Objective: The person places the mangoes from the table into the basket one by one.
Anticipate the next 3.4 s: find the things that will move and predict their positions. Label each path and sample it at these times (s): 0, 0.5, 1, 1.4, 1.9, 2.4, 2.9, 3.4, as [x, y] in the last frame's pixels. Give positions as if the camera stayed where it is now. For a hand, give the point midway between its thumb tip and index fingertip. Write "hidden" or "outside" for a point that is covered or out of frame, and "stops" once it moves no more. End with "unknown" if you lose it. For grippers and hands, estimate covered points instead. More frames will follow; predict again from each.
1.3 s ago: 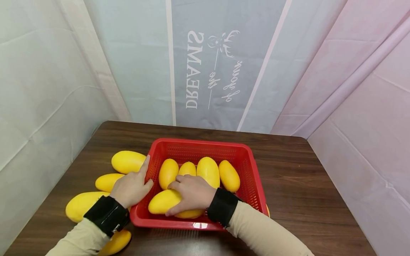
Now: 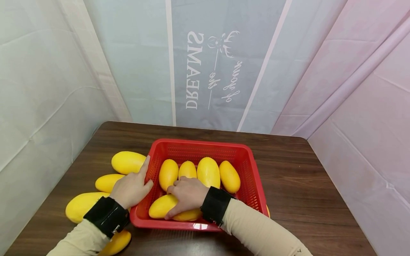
right hand: [170, 209] [170, 210] [169, 208] [166, 206] [176, 205] [205, 192] [230, 182] [249, 180]

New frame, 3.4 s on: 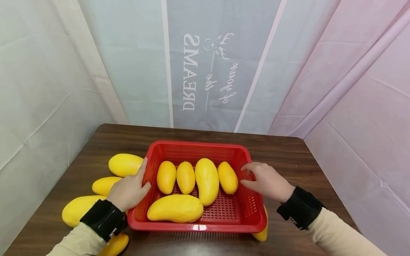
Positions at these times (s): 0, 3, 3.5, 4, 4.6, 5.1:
plump orange-yellow mango: [265, 230] [272, 220] [272, 210] [277, 187] [262, 174] [238, 192]
right hand: [246, 180] [260, 210] [262, 204] [272, 175] [260, 163] [231, 187]

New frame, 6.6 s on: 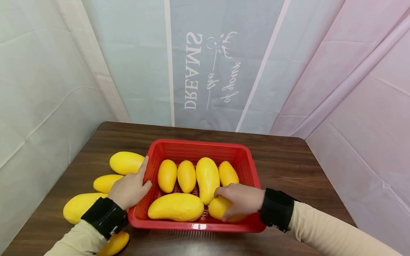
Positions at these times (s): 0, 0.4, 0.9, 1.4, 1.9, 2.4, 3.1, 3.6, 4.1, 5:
right hand: [222, 213] [219, 216] [219, 217] [217, 216] [216, 214] [227, 180] [251, 167] [254, 168] [252, 170] [250, 170]

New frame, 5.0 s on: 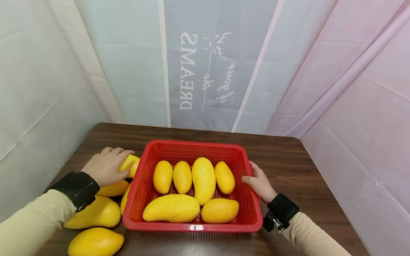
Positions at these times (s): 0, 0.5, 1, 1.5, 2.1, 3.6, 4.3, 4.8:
long bright yellow mango: [127, 165] [127, 165] [128, 164] [128, 165] [126, 153] [157, 141] [174, 152] [175, 155]
left hand: [132, 164] [132, 167] [135, 168] [134, 169] [127, 155] [155, 141] [172, 153] [174, 156]

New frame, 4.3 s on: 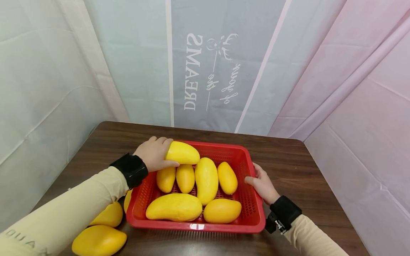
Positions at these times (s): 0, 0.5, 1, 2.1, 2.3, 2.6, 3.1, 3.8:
left hand: [175, 153] [177, 155] [177, 156] [162, 152] [158, 153] [151, 154] [143, 158] [130, 170]

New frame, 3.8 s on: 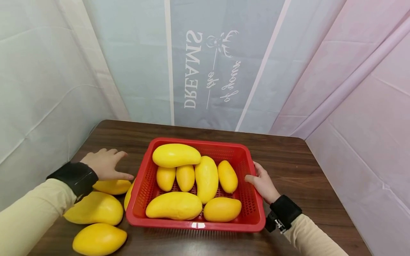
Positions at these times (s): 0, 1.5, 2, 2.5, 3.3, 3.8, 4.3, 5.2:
small orange-yellow mango: [113, 186] [117, 183] [118, 184] [119, 177] [121, 165] [125, 159] [136, 157] [164, 167]
left hand: [129, 168] [121, 186] [122, 187] unknown

